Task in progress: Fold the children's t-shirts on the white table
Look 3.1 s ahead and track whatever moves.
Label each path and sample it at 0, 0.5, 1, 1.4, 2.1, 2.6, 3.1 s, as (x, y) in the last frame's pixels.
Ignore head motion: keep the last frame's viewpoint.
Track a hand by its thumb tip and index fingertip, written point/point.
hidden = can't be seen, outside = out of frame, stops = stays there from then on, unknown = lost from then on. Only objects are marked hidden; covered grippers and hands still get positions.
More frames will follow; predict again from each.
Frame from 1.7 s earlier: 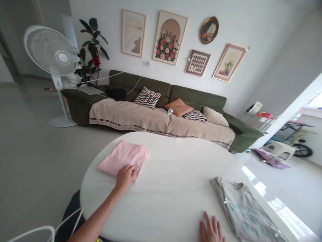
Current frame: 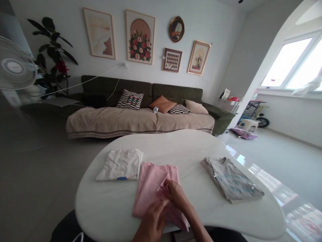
pink t-shirt with colorful print: (158, 190) (180, 206) (195, 198) (174, 128) (172, 180) stops
left hand: (164, 216)/(170, 203) (174, 233)/(167, 241) (139, 149)/(140, 150) (134, 151)/(137, 139) (136, 218)/(139, 219) (165, 188)/(166, 178) (158, 192)/(161, 180)

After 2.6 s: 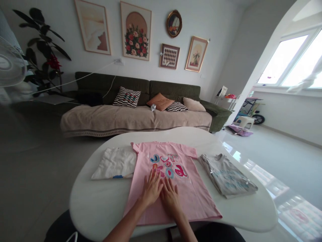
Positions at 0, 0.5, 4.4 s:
pink t-shirt with colorful print: (169, 179) (169, 179) (172, 173)
left hand: (161, 187)/(162, 176) (154, 191)/(157, 179) (148, 149)/(149, 144)
right hand: (162, 190)/(162, 180) (157, 171)/(157, 163) (172, 174)/(172, 178)

